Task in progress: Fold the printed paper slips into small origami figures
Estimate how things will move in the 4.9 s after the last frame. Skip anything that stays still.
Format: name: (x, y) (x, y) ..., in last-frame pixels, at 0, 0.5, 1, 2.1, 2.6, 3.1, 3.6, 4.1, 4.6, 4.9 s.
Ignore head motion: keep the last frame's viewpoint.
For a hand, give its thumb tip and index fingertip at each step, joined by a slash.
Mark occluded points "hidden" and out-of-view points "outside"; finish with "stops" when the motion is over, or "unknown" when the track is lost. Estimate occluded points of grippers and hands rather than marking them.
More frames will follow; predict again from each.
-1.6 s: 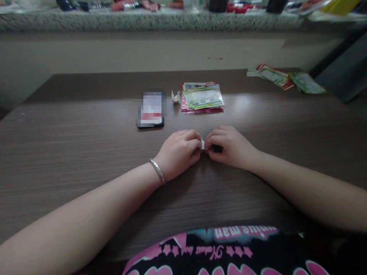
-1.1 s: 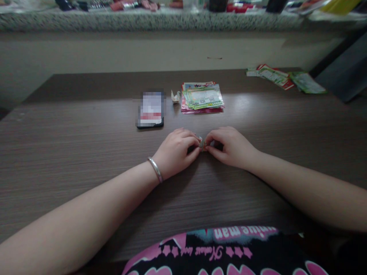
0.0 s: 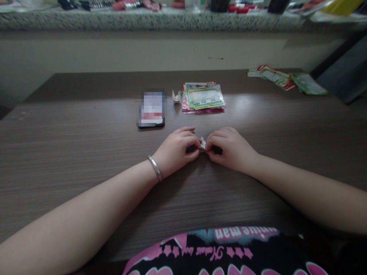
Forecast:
left hand: (199, 150)/(200, 151) (200, 150)/(200, 151) (202, 150)/(203, 151) (198, 155)/(210, 148) (194, 155)/(210, 149) (193, 156)/(208, 151) (193, 156)/(207, 149) (193, 154)/(205, 148) (199, 150)/(198, 150) (201, 151)/(197, 150)
right hand: (209, 151)/(208, 151) (208, 151)/(208, 151) (208, 147)/(208, 147) (211, 145)/(213, 144) (211, 143)/(213, 144) (212, 147)/(210, 148) (212, 149)/(210, 151) (213, 149)/(207, 147) (209, 153)/(208, 151) (210, 149)/(207, 150)

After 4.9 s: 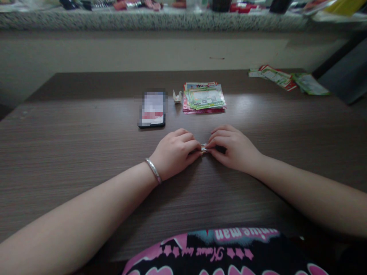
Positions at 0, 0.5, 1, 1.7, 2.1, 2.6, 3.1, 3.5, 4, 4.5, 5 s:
small folded printed paper crane: (204, 148) (204, 149) (203, 150) (205, 151) (205, 151) (202, 152) (200, 156) (200, 155) (201, 155) (201, 155) (203, 152)
right hand: (210, 150)/(207, 151) (210, 149)/(209, 149) (209, 151)/(208, 149) (209, 153)/(210, 154) (208, 154)/(211, 155) (208, 156)/(206, 150) (206, 156)/(207, 154) (206, 153)/(207, 151) (207, 155)/(207, 156) (208, 158)/(207, 157) (208, 153)/(208, 152)

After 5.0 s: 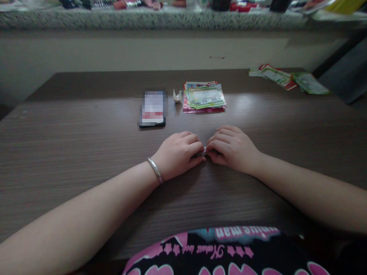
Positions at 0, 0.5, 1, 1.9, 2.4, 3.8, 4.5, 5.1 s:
small folded printed paper crane: (204, 151) (209, 149) (211, 149) (203, 138) (205, 137) (207, 151) (209, 156) (208, 157)
left hand: (204, 158)/(200, 153) (206, 150)/(203, 150) (207, 149)/(204, 152) (202, 145)/(202, 144) (205, 147)/(203, 145) (206, 155)/(203, 159) (209, 160)/(208, 161) (209, 160)/(205, 162)
right hand: (209, 152)/(209, 151) (211, 152)/(212, 150) (213, 150)/(217, 154) (209, 147)/(216, 152) (208, 147)/(215, 148) (210, 153)/(212, 150) (210, 154)/(211, 151) (211, 156)/(211, 154)

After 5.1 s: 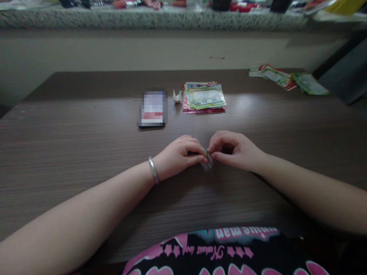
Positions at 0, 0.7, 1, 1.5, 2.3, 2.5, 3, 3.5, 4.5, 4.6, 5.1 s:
small folded printed paper crane: (208, 157) (208, 157) (209, 156) (208, 160) (209, 153) (207, 149) (205, 151) (205, 147) (201, 141) (201, 141) (195, 140)
left hand: (209, 160)/(205, 163) (208, 161)/(204, 162) (208, 158)/(204, 161) (210, 162)/(204, 166) (211, 158)/(205, 160) (211, 153)/(203, 158) (210, 154)/(203, 160) (209, 152)/(204, 156) (207, 147)/(203, 149) (207, 147)/(203, 149) (205, 145)/(199, 148)
right hand: (211, 156)/(211, 155) (211, 157)/(212, 157) (215, 156)/(214, 155) (213, 158)/(212, 159) (213, 155)/(213, 152) (212, 151)/(212, 148) (213, 154)/(212, 154) (212, 149)/(212, 151) stops

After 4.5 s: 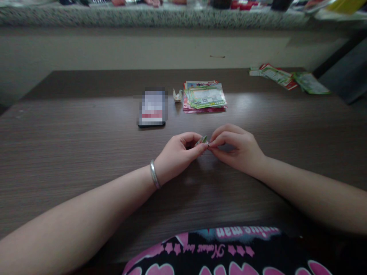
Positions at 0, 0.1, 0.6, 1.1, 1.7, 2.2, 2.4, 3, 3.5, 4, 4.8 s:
small folded printed paper crane: (204, 141) (203, 141) (197, 140) (203, 138) (208, 137) (209, 141) (212, 145) (212, 147) (209, 143) (210, 137) (209, 136)
left hand: (210, 147)/(206, 149) (209, 147)/(205, 149) (208, 145)/(201, 148) (210, 144)/(203, 140) (211, 148)/(206, 141) (207, 147)/(207, 147) (208, 150)/(209, 150) (206, 148)/(208, 145) (206, 142)/(199, 137) (212, 151)/(209, 139) (203, 138)/(200, 142)
right hand: (211, 148)/(213, 150) (212, 149)/(213, 151) (212, 149)/(213, 150) (208, 152)/(210, 146) (212, 146)/(212, 146) (213, 143)/(213, 142) (215, 141)/(214, 143) (217, 150)/(217, 146) (213, 146)/(213, 146) (213, 141)/(214, 143) (215, 140)/(216, 141)

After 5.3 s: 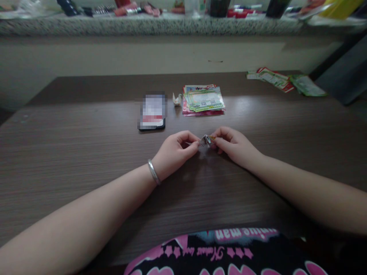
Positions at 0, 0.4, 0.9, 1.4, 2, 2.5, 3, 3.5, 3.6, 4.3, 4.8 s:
right hand: (212, 141)/(213, 143) (206, 147)/(209, 148) (206, 148)/(208, 149) (206, 147)/(208, 149) (207, 145)/(212, 148) (209, 144)/(215, 148) (211, 141)/(218, 144) (210, 141)/(218, 144) (210, 141)/(217, 143) (211, 142)/(216, 145) (210, 141)/(212, 143)

